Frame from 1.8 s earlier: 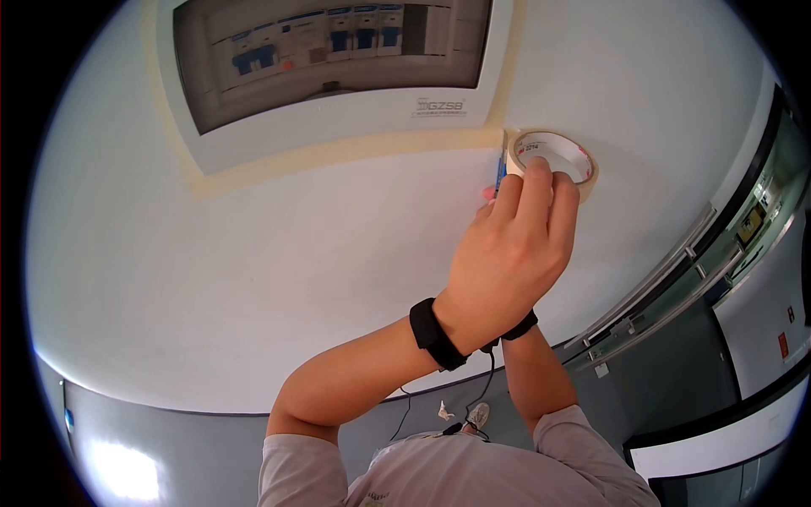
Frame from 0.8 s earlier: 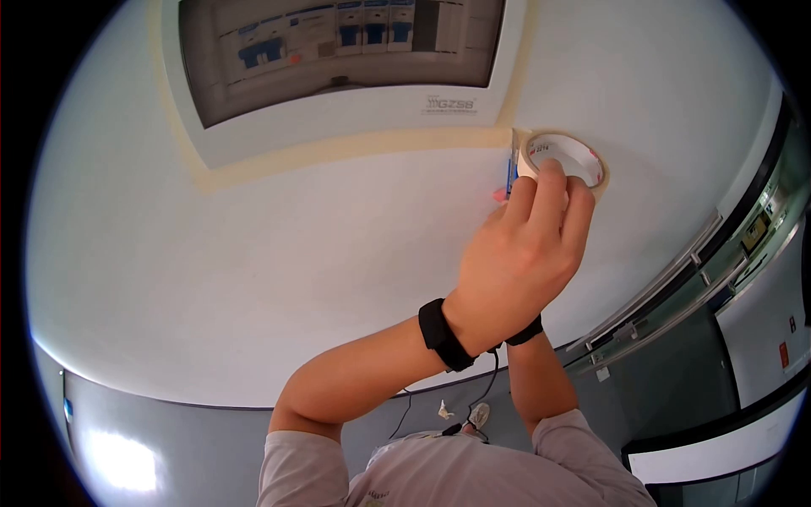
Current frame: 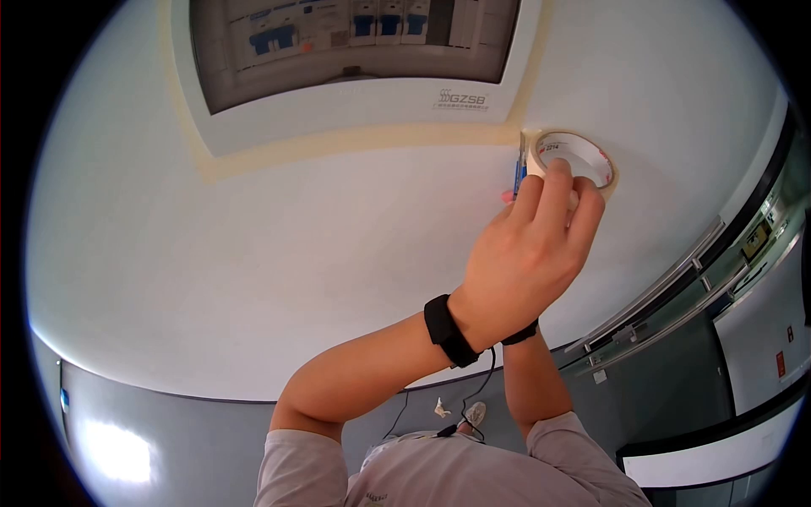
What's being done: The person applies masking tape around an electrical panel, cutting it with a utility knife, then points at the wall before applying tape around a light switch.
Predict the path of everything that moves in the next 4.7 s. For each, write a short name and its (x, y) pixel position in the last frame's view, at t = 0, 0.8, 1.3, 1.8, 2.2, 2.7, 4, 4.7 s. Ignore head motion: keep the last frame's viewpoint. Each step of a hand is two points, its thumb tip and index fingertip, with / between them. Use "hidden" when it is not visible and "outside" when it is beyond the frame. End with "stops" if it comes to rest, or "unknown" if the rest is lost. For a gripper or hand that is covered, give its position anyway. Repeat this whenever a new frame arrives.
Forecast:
beige masking tape roll: (573, 166) (575, 166) (579, 162) (583, 173) (587, 165) (586, 163) (586, 290) (339, 412)
blue utility knife: (520, 175) (518, 185) (518, 166) (516, 178) (512, 191) (519, 171) (533, 209) (567, 130)
left hand: (560, 213)/(570, 184) (547, 211)/(581, 181) (545, 203)/(575, 174) (533, 219)/(569, 186) (550, 212)/(582, 174) (558, 207)/(587, 171) (527, 328)/(557, 300) (334, 427)/(324, 417)
right hand: (536, 182)/(541, 170) (502, 223)/(515, 208) (475, 225)/(493, 207) (488, 235)/(510, 216) (519, 211)/(542, 183) (511, 203)/(537, 181) (539, 229)/(521, 223) (511, 138)/(546, 158)

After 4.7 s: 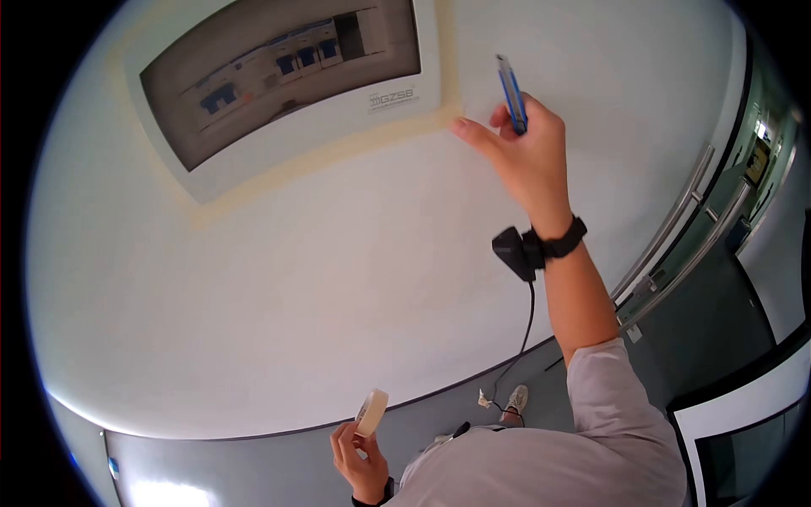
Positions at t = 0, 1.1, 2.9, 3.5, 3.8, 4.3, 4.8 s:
beige masking tape roll: (371, 413) (411, 402) outside (721, 474) (728, 477) (754, 446) (763, 436)
blue utility knife: (512, 96) (517, 90) hidden outside outside (737, 472) (760, 435)
left hand: (369, 428)/(357, 421) (406, 416)/(398, 406) outside/(653, 505) (720, 470)/(725, 468) (727, 470)/(732, 470) (752, 444)/(757, 443) unknown
right hand: (461, 119)/(500, 128) (471, 122)/(508, 119) outside outside outside (738, 469)/(731, 475) (760, 435)/(757, 435)

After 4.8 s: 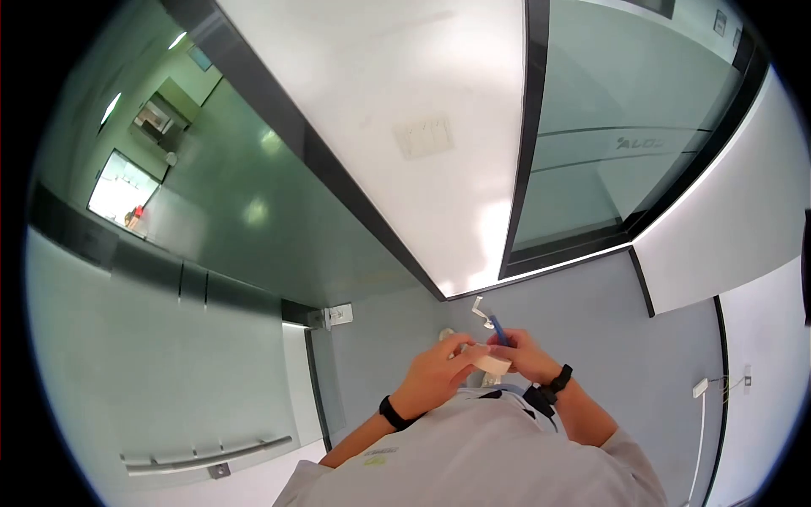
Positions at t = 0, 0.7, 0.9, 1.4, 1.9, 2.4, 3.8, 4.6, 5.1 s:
beige masking tape roll: (488, 360) (484, 270) (486, 253) (502, 254) (513, 264) (522, 268) (534, 240) (548, 181) (493, 123)
blue utility knife: (499, 331) (512, 238) (507, 218) (509, 224) (522, 234) (529, 238) (562, 233) (587, 169) (532, 121)
left hand: (470, 365)/(487, 347) (446, 245)/(450, 222) (450, 233)/(453, 214) (473, 239)/(471, 222) (482, 240)/(485, 233) (487, 238)/(485, 233) (453, 220)/(449, 225) (439, 188)/(435, 191) (395, 129)/(389, 132)
right hand: (491, 343)/(489, 341) (489, 244)/(487, 243) (487, 225)/(481, 224) (494, 233)/(489, 233) (509, 244)/(504, 244) (513, 250)/(513, 247) (553, 241)/(544, 246) (567, 181)/(558, 175) (523, 131)/(514, 114)

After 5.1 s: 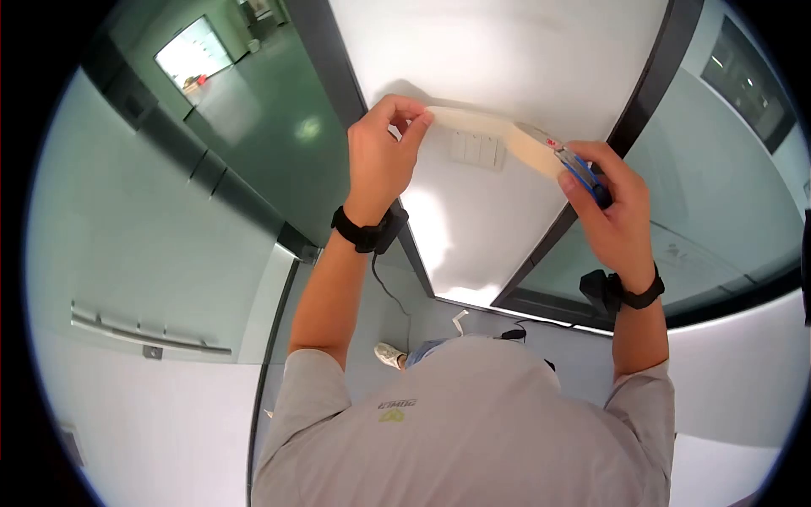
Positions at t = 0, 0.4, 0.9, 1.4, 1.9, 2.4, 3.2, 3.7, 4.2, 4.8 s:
beige masking tape roll: (537, 151) (531, 150) (522, 149) (517, 147) (513, 149) (513, 147) (508, 147) (503, 144) (501, 145) (539, 154)
blue utility knife: (582, 171) (535, 186) (507, 188) (493, 183) (486, 187) (486, 187) (483, 195) (501, 188) (520, 180) (547, 193)
left hand: (431, 110)/(423, 110) (429, 108)/(423, 108) (436, 106)/(425, 108) (437, 106)/(423, 109) (433, 107)/(420, 111) (431, 105)/(418, 110) (427, 108)/(401, 117) (450, 148)/(453, 114) (480, 163)/(473, 123) (499, 169)/(506, 116)
right hand: (565, 176)/(565, 152) (547, 193)/(533, 153) (527, 195)/(515, 157) (520, 192)/(508, 153) (514, 194)/(503, 153) (513, 195)/(504, 154) (502, 185)/(504, 157) (498, 182)/(520, 160) (493, 190)/(533, 172) (531, 195)/(569, 183)

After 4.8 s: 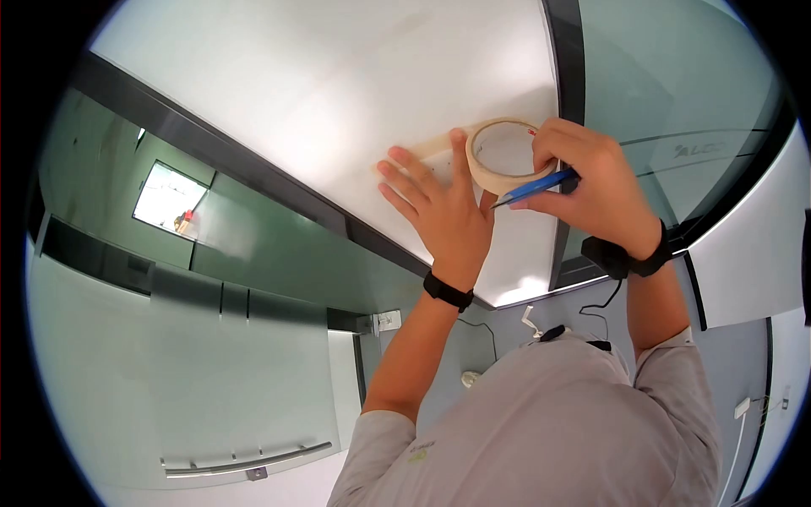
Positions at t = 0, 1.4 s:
blue utility knife: (536, 188) (564, 181)
left hand: (483, 179)/(458, 129) (474, 190)/(427, 145)

